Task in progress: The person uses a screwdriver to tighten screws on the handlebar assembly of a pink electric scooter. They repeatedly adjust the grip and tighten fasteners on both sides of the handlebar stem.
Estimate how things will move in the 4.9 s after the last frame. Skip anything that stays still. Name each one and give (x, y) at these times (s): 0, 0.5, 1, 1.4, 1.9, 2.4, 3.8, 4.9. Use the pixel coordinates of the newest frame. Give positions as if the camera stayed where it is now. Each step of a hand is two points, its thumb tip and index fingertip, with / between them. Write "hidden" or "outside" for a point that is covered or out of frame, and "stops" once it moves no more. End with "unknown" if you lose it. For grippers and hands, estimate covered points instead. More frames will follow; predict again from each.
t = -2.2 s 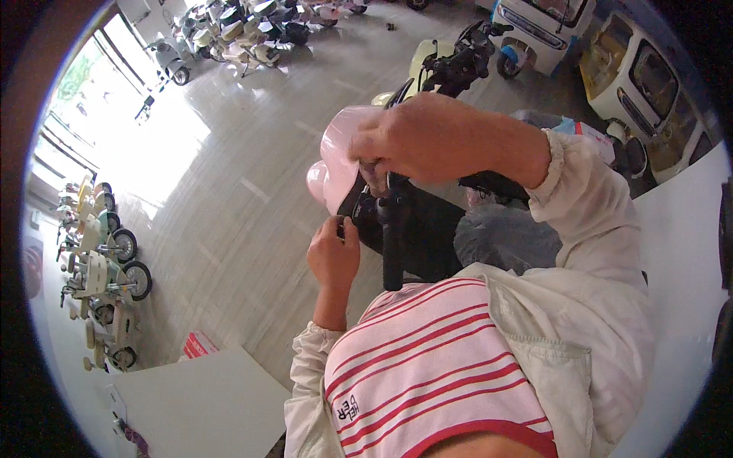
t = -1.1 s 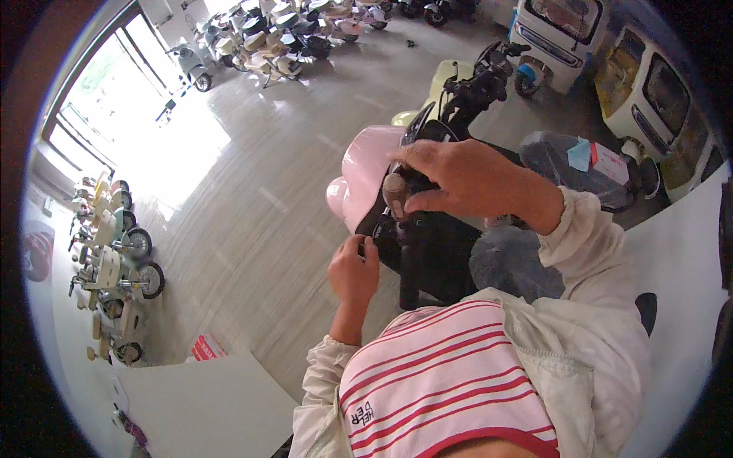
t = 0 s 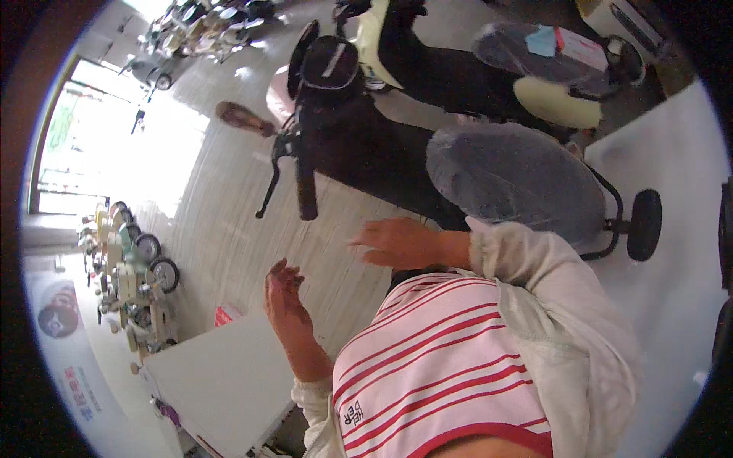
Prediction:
left hand: (269, 283)/(280, 260) (289, 214)/(290, 222) (306, 224)/(298, 235) (311, 219)/(306, 227) (315, 205)/(308, 213) (311, 212)/(305, 218) (274, 217)/(269, 221) (293, 231)/(287, 239)
right hand: (369, 260)/(357, 243) (551, 277)/(544, 281) (561, 267)/(554, 266) (560, 264)/(552, 260) (546, 263)/(550, 262) (550, 270)/(541, 264) (539, 259)/(545, 260) (558, 250)/(549, 248)

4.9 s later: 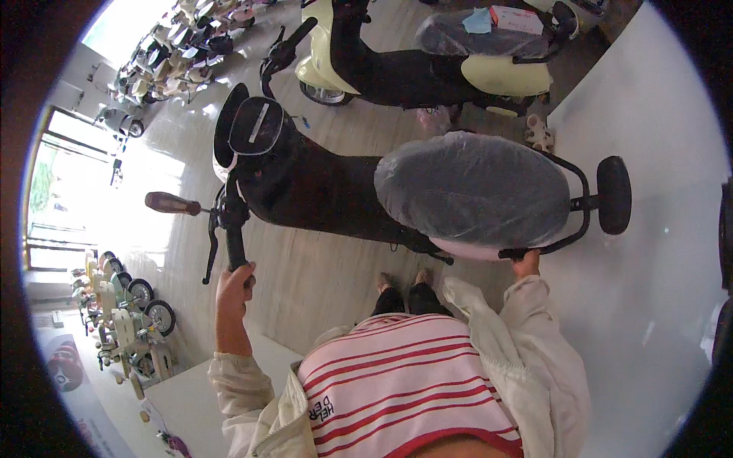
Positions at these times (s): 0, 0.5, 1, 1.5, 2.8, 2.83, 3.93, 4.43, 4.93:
brown-handled screwdriver: (174, 205) (174, 205) (174, 205) (174, 205) (168, 211) (168, 210) (164, 244) stops
pink electric scooter: (357, 197) (358, 195) (346, 196) (288, 204) (252, 237) (253, 234) (285, 220) stops
left hand: (249, 263)/(245, 270) (236, 259)/(233, 265) (208, 247)/(208, 249) (209, 242)/(205, 239) (213, 243)/(212, 241) (212, 243)/(212, 241) (200, 292)/(203, 291) (197, 290)/(202, 291) (192, 291)/(196, 292)
right hand: (533, 241)/(524, 240) (531, 252)/(522, 250) (512, 257)/(514, 254) (261, 149)/(238, 140) (166, 202)/(161, 204) (166, 201)/(161, 203) (148, 253)/(148, 229) (148, 255)/(147, 233) (155, 260)/(150, 242)

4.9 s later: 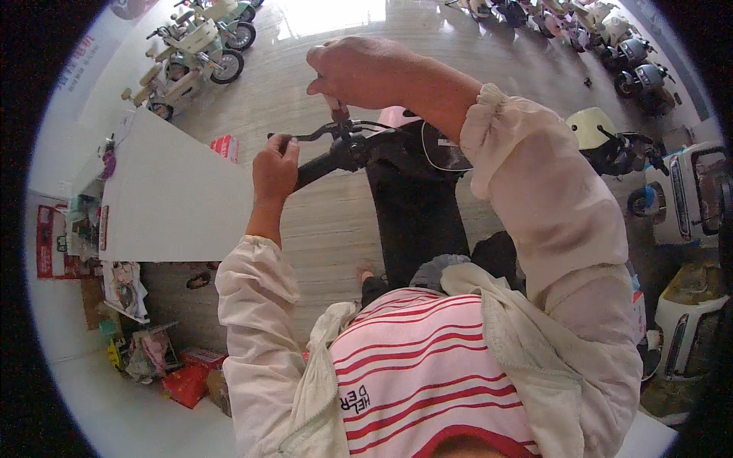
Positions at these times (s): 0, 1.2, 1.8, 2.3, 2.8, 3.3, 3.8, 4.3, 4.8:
brown-handled screwdriver: (338, 108) (338, 103) (334, 114) (315, 175) (316, 182) (322, 176) (328, 170) (316, 180) (323, 181)
left hand: (288, 138)/(287, 139) (299, 112)/(295, 114) (300, 126)/(297, 131) (311, 194)/(312, 194) (445, 256)/(442, 251) (472, 229)/(474, 222) (475, 215)/(478, 205) (308, 223)/(307, 220) (317, 179)/(309, 151)
right hand: (309, 92)/(328, 72) (321, 86)/(353, 68) (321, 105)/(322, 90) (318, 183)/(309, 162) (327, 174)/(293, 166) (319, 201)/(304, 171) (338, 187)/(334, 151) (334, 160)/(328, 122) (474, 248)/(460, 245)

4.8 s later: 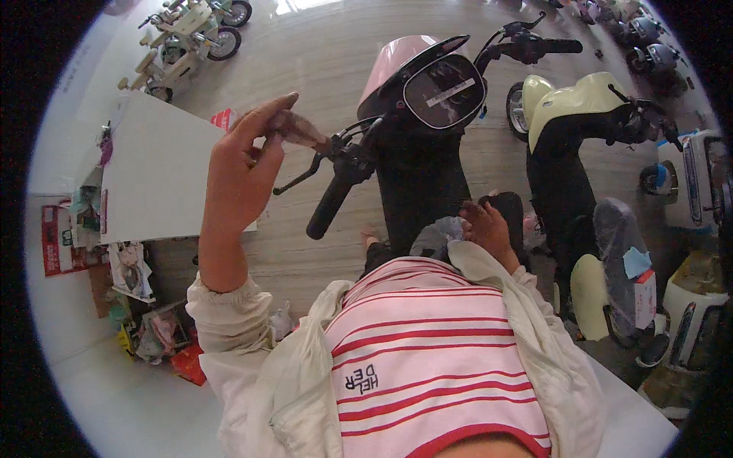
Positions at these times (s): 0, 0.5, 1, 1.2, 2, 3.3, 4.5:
left hand: (293, 130)/(285, 103) (281, 128)/(269, 101) (277, 129)/(268, 98) (275, 131)/(267, 105) (278, 139)/(269, 107) (287, 134)/(277, 102) (271, 126)/(268, 105)

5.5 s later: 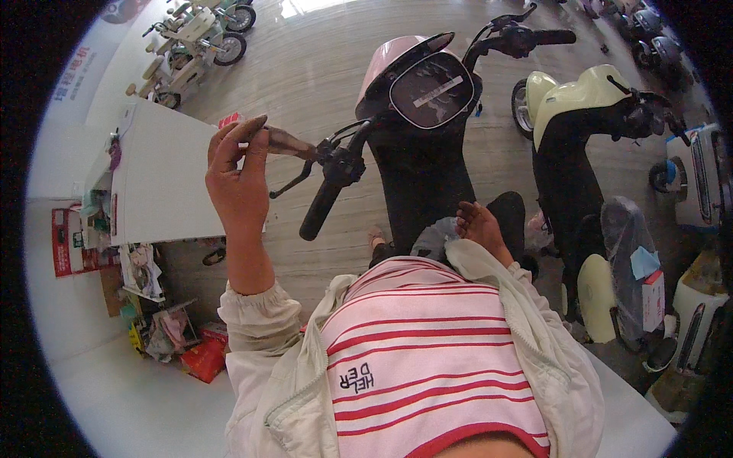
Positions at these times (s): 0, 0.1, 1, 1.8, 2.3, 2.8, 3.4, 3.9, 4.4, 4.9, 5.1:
left hand: (261, 136)/(258, 119) (261, 135)/(255, 116) (275, 138)/(248, 105) (288, 141)/(268, 107) (266, 145)/(262, 114) (267, 142)/(253, 119) (269, 145)/(260, 123) (273, 143)/(263, 119) (268, 143)/(259, 120) stops

